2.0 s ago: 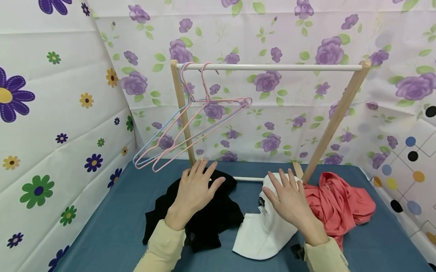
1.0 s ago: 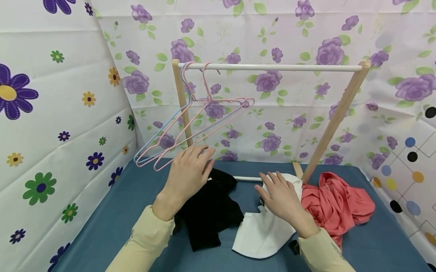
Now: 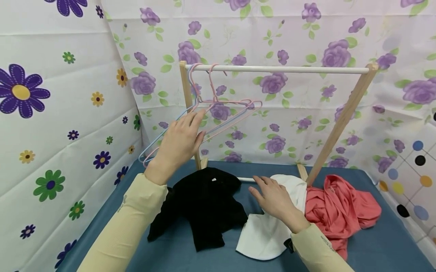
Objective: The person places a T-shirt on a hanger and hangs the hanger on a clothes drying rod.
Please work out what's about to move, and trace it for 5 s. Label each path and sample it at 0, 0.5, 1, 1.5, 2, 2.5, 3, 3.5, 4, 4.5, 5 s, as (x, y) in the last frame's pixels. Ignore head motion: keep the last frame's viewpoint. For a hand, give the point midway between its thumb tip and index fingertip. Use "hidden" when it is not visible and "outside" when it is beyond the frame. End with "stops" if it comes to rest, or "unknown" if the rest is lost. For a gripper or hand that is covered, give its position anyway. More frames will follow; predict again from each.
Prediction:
pink wire hanger: (213, 119) (213, 119) (212, 119) (214, 117) (209, 115) (205, 110) (206, 131) (206, 148) (201, 151) stops
black T-shirt: (206, 206) (206, 206) (206, 206) (206, 206) (206, 206) (206, 206) (206, 206) (206, 206) (206, 204) (208, 201) (214, 199)
left hand: (203, 123) (200, 119) (197, 128) (195, 126) (191, 123) (187, 124) (187, 145) (181, 159) (176, 160) stops
right hand: (248, 182) (243, 180) (240, 178) (238, 177) (238, 177) (237, 179) (231, 183) (227, 184) (233, 181) (245, 170) (265, 161)

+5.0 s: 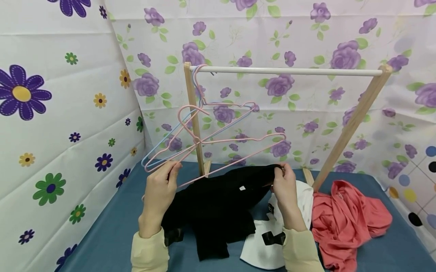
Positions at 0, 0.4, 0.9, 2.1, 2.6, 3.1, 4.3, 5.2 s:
pink wire hanger: (206, 156) (207, 159) (214, 166) (223, 176) (224, 176) (228, 177) (240, 179) (234, 173)
black T-shirt: (219, 206) (224, 206) (232, 206) (239, 208) (240, 208) (239, 208) (241, 206) (240, 204)
left hand: (180, 165) (182, 166) (187, 172) (193, 178) (195, 178) (197, 179) (209, 187) (204, 184)
right hand: (270, 165) (282, 163) (294, 162) (309, 164) (309, 169) (310, 170) (302, 167) (293, 160)

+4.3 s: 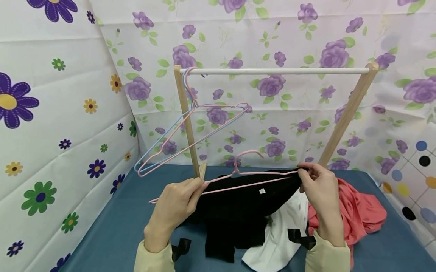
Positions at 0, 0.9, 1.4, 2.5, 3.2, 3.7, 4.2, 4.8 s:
pink wire hanger: (234, 181) (228, 175) (219, 174) (210, 173) (211, 171) (212, 174) (207, 173) (203, 172)
black T-shirt: (235, 208) (234, 205) (233, 206) (234, 207) (234, 206) (235, 207) (236, 207) (253, 202)
left hand: (202, 190) (197, 187) (187, 182) (181, 177) (182, 178) (184, 179) (178, 177) (176, 175)
right hand: (295, 166) (286, 159) (284, 160) (282, 166) (290, 165) (291, 161) (283, 158) (274, 147)

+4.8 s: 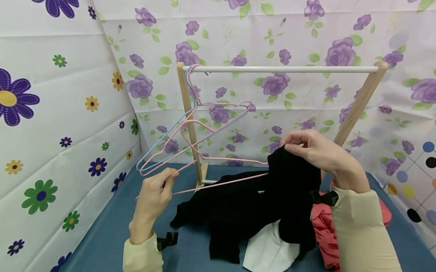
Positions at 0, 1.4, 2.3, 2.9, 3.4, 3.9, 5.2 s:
pink wire hanger: (206, 172) (211, 176) (215, 178) (220, 176) (223, 174) (217, 174) (212, 174)
left hand: (178, 175) (185, 180) (188, 178) (191, 178) (192, 177) (189, 177) (186, 169)
right hand: (279, 147) (288, 169) (286, 175) (284, 166) (286, 162) (285, 160) (275, 175)

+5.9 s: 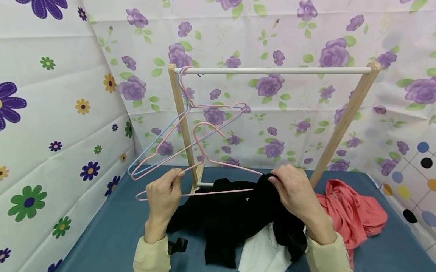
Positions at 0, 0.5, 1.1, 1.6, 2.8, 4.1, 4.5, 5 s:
pink wire hanger: (208, 177) (209, 177) (211, 177) (215, 179) (218, 179) (222, 180) stops
left hand: (183, 172) (184, 172) (186, 173) (189, 175) (193, 176) (196, 177) stops

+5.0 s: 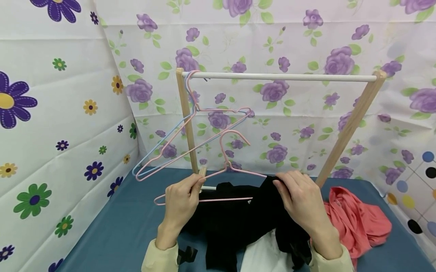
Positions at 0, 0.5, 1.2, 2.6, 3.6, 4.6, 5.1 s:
pink wire hanger: (229, 184) (231, 185) (234, 186) (238, 188) (246, 191) (249, 192) (254, 193)
black T-shirt: (251, 217) (251, 217) (254, 217) (258, 219) (262, 221) stops
left hand: (203, 181) (205, 182) (207, 183) (211, 184) (218, 187) (221, 187) (225, 189)
right hand: (270, 179) (268, 179) (265, 180) (258, 180) (256, 181) stops

